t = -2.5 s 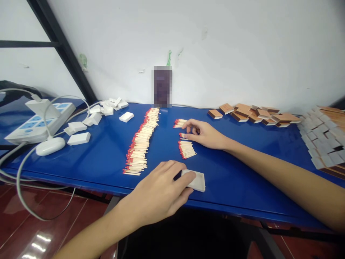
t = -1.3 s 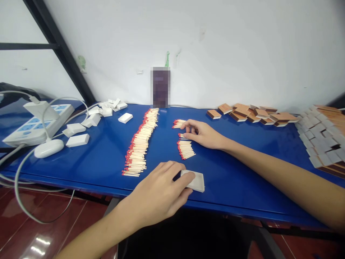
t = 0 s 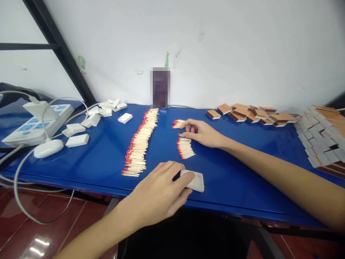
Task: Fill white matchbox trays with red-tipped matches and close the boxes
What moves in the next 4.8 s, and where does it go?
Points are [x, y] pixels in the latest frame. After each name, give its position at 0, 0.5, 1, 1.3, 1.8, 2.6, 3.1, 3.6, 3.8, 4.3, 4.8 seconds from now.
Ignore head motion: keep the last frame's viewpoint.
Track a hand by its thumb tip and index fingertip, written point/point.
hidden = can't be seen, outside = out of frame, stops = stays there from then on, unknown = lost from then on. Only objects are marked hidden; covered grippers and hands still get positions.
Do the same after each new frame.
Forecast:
right hand: [182, 134]/[181, 130] [183, 132]/[181, 129] [183, 131]/[179, 130] [181, 128]/[176, 129] [179, 129]/[180, 132] [184, 134]/[187, 139] [182, 128]/[180, 130] [184, 132]/[185, 133] [186, 133]/[187, 135] [186, 133]/[187, 136] [184, 129]/[186, 132]

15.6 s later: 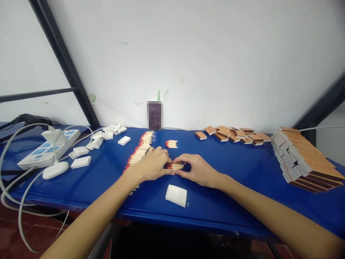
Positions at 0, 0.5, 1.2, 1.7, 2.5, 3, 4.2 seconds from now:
bunch of red-tipped matches: [175, 166] [175, 167] [177, 167] [177, 167] [177, 167] [179, 166] [180, 187]
left hand: [175, 173]/[171, 167] [173, 170]/[172, 168] [174, 169]/[172, 170] [173, 169]/[172, 171] [172, 168]/[170, 172] [173, 168]/[170, 173] [179, 189]/[182, 191]
right hand: [175, 171]/[172, 166] [177, 170]/[174, 167] [177, 169]/[174, 168] [178, 170]/[174, 169] [179, 169]/[175, 168] [181, 168]/[176, 168] [180, 190]/[178, 189]

